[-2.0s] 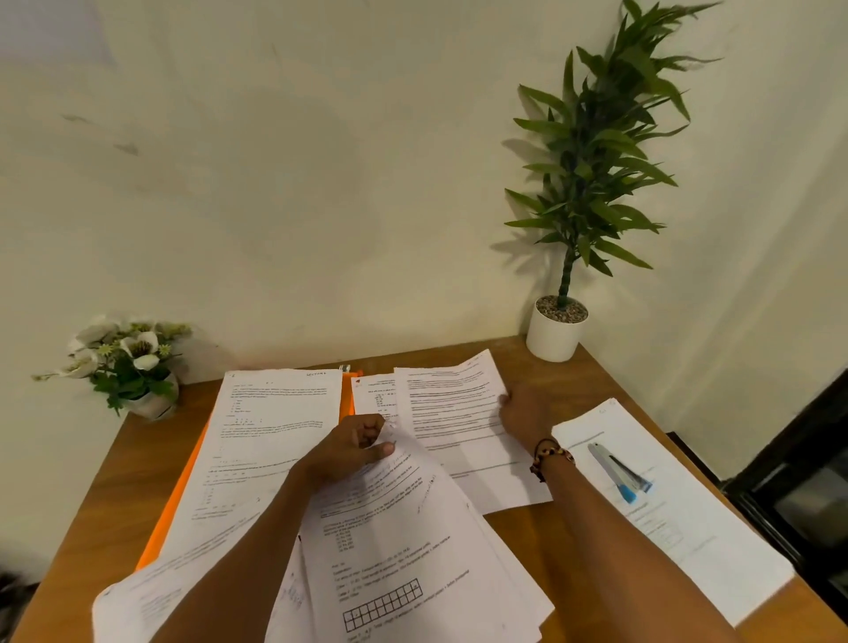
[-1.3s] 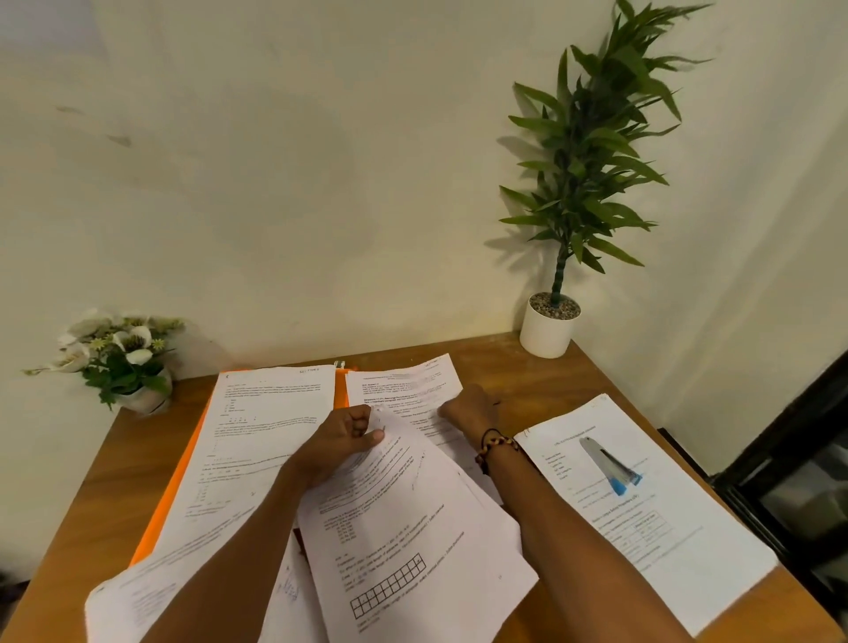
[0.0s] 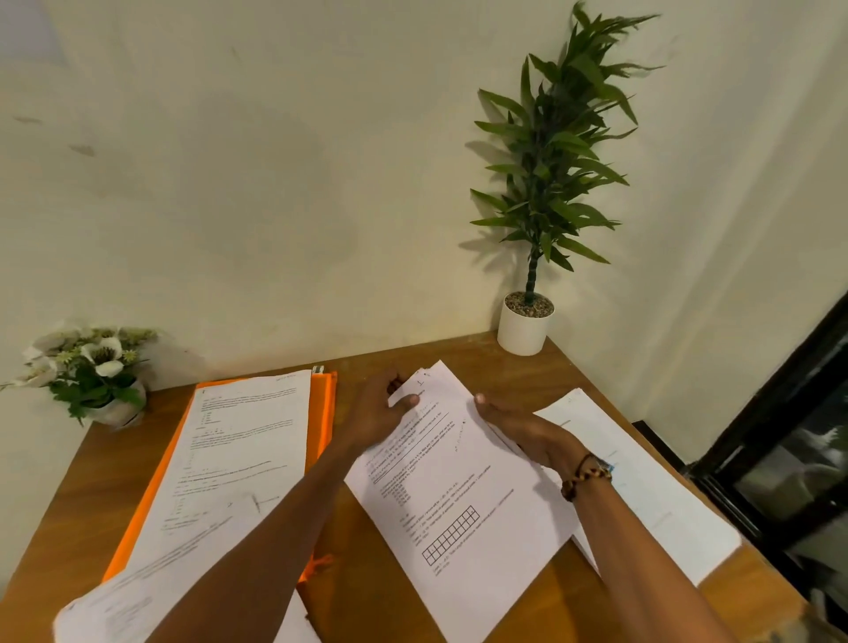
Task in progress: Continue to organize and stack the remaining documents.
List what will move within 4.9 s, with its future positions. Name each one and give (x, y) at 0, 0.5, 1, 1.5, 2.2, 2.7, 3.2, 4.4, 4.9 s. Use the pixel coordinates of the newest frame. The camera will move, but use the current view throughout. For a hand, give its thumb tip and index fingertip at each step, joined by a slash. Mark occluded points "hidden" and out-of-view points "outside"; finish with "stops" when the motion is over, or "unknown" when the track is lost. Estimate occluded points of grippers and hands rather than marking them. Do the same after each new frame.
paper stack with grid diagram: (457, 491) (461, 501) (373, 545) (271, 597) (276, 596) (285, 560) (253, 590) outside (300, 585)
printed paper sheet: (235, 448) (235, 448) (235, 448) (234, 443) (307, 375) (326, 424) hidden hidden hidden
printed paper sheet: (152, 593) (152, 593) (152, 593) (152, 593) (152, 593) (152, 593) (152, 593) (177, 547) hidden
left hand: (420, 394)/(414, 389) (426, 405)/(425, 400) (331, 432)/(327, 407) (232, 492)/(250, 484) (244, 481)/(262, 473) (226, 450)/(219, 437) (177, 480)/(186, 475) (172, 562)/(186, 547) (208, 541)/(231, 527)
right hand: (472, 400)/(463, 398) (465, 428)/(450, 399) (372, 470)/(352, 446) (303, 419)/(309, 425) (370, 333)/(362, 337) (338, 395)/(350, 407) (259, 488)/(251, 469) (310, 597)/(306, 556) (340, 523)/(346, 482)

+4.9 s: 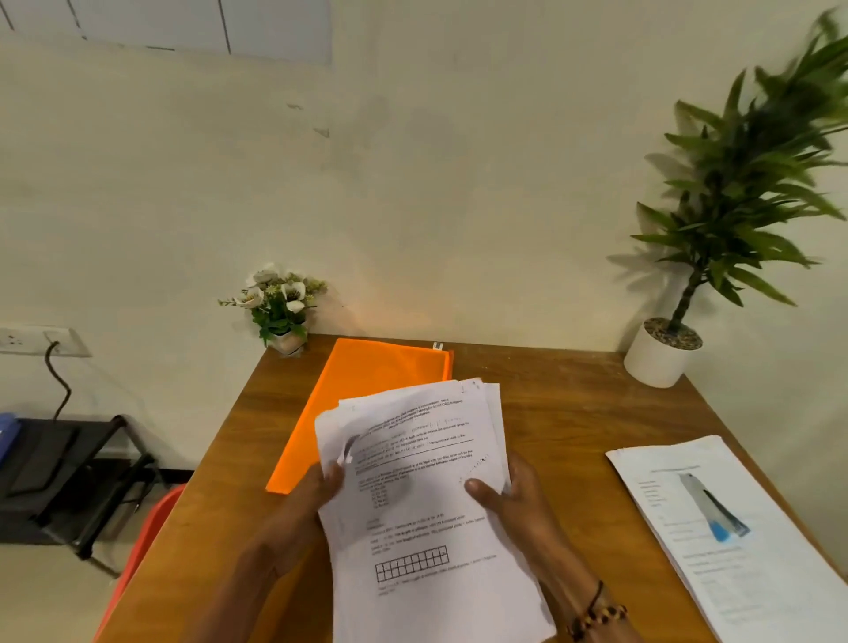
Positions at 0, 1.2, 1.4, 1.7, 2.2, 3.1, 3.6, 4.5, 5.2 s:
paper stack with grid diagram: (427, 517) (511, 372) (516, 380) (520, 371) (533, 374) (541, 382) (566, 394) (555, 396) (553, 414)
left hand: (374, 453)/(382, 451) (488, 364)/(478, 347) (489, 336)/(484, 324) (489, 319)/(495, 323) (512, 355)/(511, 344) (469, 355)/(477, 358) (518, 408)/(513, 387) (506, 409)/(497, 387) (528, 389)/(525, 367)
right hand: (463, 480)/(471, 448) (541, 369)/(549, 349) (564, 345)/(569, 333) (565, 333)/(571, 320) (562, 364)/(570, 351) (629, 389)/(627, 364) (606, 415)/(619, 403) (591, 447)/(609, 429) (583, 398)/(586, 375)

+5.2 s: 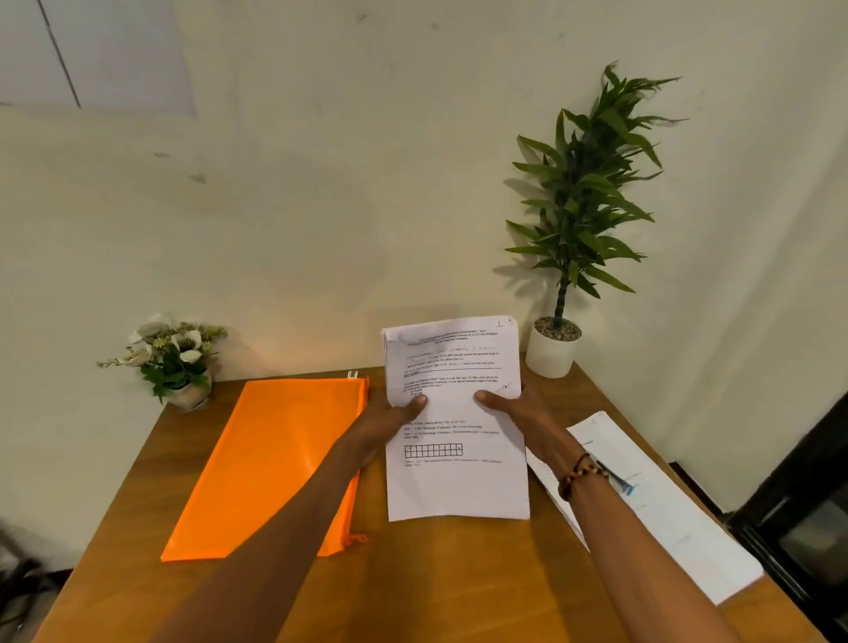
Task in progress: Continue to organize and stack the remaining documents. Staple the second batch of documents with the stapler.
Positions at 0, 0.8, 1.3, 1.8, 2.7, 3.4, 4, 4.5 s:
paper stack with grid diagram: (454, 418) (448, 425) (432, 497) (445, 530) (477, 562) (476, 567) (462, 568) (459, 576)
blue and silver stapler: (615, 480) (615, 480) (615, 480) (615, 480) (615, 480) (588, 455) (543, 449) (539, 460)
left hand: (429, 398)/(425, 379) (415, 379)/(418, 374) (412, 392)/(416, 400) (458, 427)/(464, 436) (521, 453)/(524, 463) (530, 466)/(531, 466) (531, 480)/(531, 480) (529, 490)/(527, 494)
right hand: (477, 398)/(478, 377) (466, 417)/(482, 406) (483, 437)/(487, 425) (473, 421)/(477, 419) (519, 454)/(527, 458) (587, 463)/(598, 452) (536, 431)/(537, 434) (529, 445)/(528, 455)

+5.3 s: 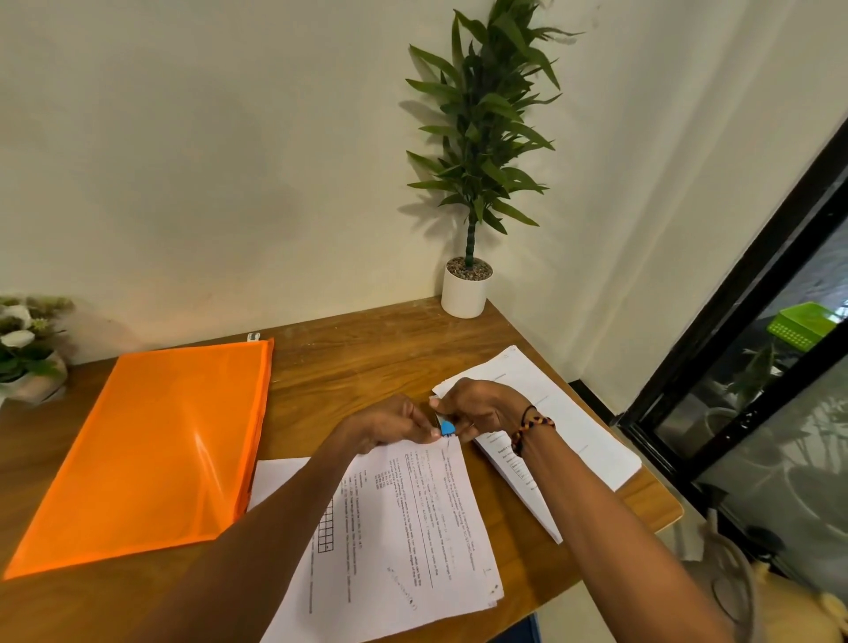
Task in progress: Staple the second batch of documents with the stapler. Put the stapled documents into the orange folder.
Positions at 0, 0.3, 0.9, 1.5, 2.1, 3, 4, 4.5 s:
paper stack with grid diagram: (382, 533) (384, 533) (388, 532) (393, 532) (395, 527) (390, 533) (390, 498) (389, 486)
blue and silver stapler: (444, 419) (449, 421) (456, 423) (461, 419) (454, 403) (440, 404) (422, 357) (414, 357)
left hand: (437, 438)/(440, 441) (444, 440)/(445, 445) (454, 443)/(453, 448) (456, 403)/(452, 444) (464, 431)/(450, 438) (445, 440)/(437, 437) (393, 384)/(390, 386) (364, 375)/(364, 376)
right hand: (427, 404)/(437, 418) (435, 410)/(443, 422) (446, 412)/(453, 422) (452, 405)/(459, 416) (444, 389)/(455, 405) (429, 433)/(441, 432) (418, 357)/(433, 357) (417, 334)/(432, 374)

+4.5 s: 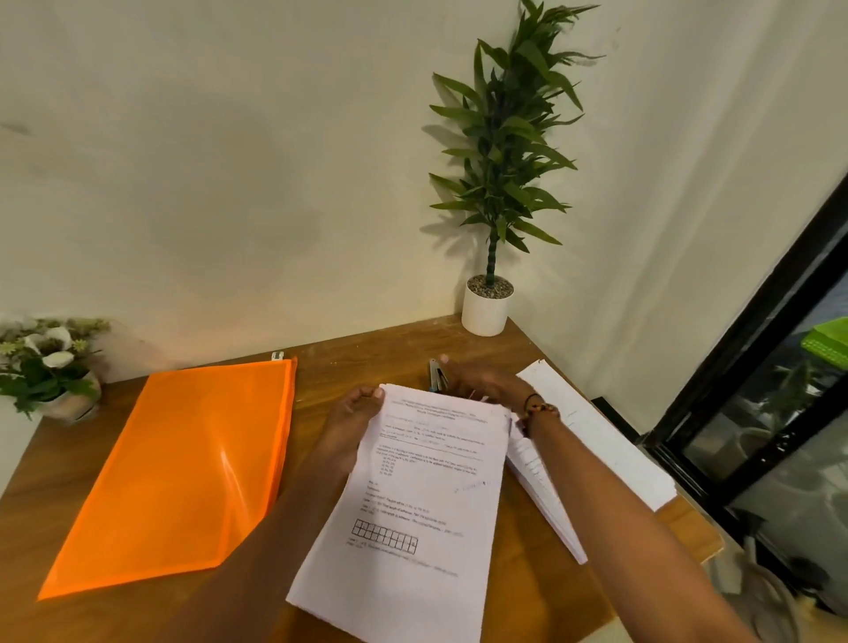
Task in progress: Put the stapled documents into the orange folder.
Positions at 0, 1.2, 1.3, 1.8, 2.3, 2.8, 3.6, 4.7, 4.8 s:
paper stack with grid diagram: (413, 510) (547, 453) (549, 455) (499, 493) (395, 509) (387, 521) (389, 545) stops
white printed document stack: (583, 457) (583, 457) (561, 538) (458, 568) (317, 610) (306, 633) (293, 502) hidden hidden
left hand: (387, 396)/(388, 397) (504, 419)/(501, 406) (505, 421)/(503, 407) (462, 419)/(451, 409) (332, 415)/(305, 401) (308, 414)/(310, 416) (250, 438)/(249, 419) (236, 507)/(224, 471) (237, 508)/(224, 471)
right hand: (441, 355)/(455, 395) (573, 403)/(577, 393) (574, 407)/(578, 399) (500, 429)/(505, 417) (421, 456)/(420, 419) (424, 475)/(417, 438) (397, 437)/(417, 401) (261, 536)/(261, 538) (267, 515)/(259, 516)

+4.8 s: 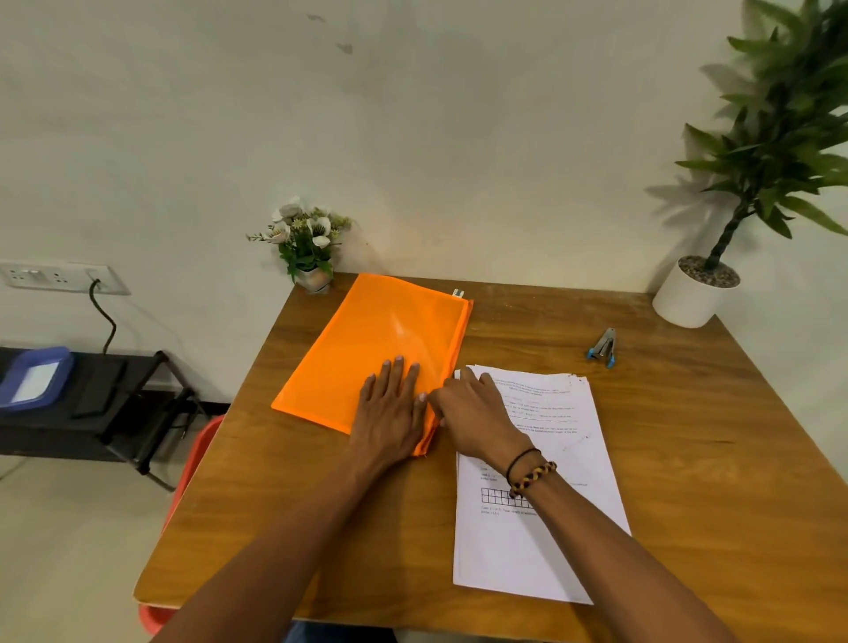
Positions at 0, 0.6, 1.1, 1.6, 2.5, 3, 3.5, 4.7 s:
paper stack with grid diagram: (534, 477) (534, 477) (534, 477) (534, 477) (534, 477) (534, 477) (540, 489) (498, 434)
left hand: (425, 393)/(413, 364) (432, 398)/(425, 361) (445, 408)/(430, 363) (456, 358)/(438, 332) (462, 359)/(450, 326) (462, 356)/(450, 327) (460, 365)/(457, 363) (452, 343)/(464, 341)
right hand: (444, 408)/(437, 407) (442, 381)/(441, 371) (459, 347)/(462, 349) (470, 344)/(468, 353) (475, 289)/(479, 294) (476, 304)/(484, 293) (478, 380)/(476, 374) (519, 354)/(539, 342)

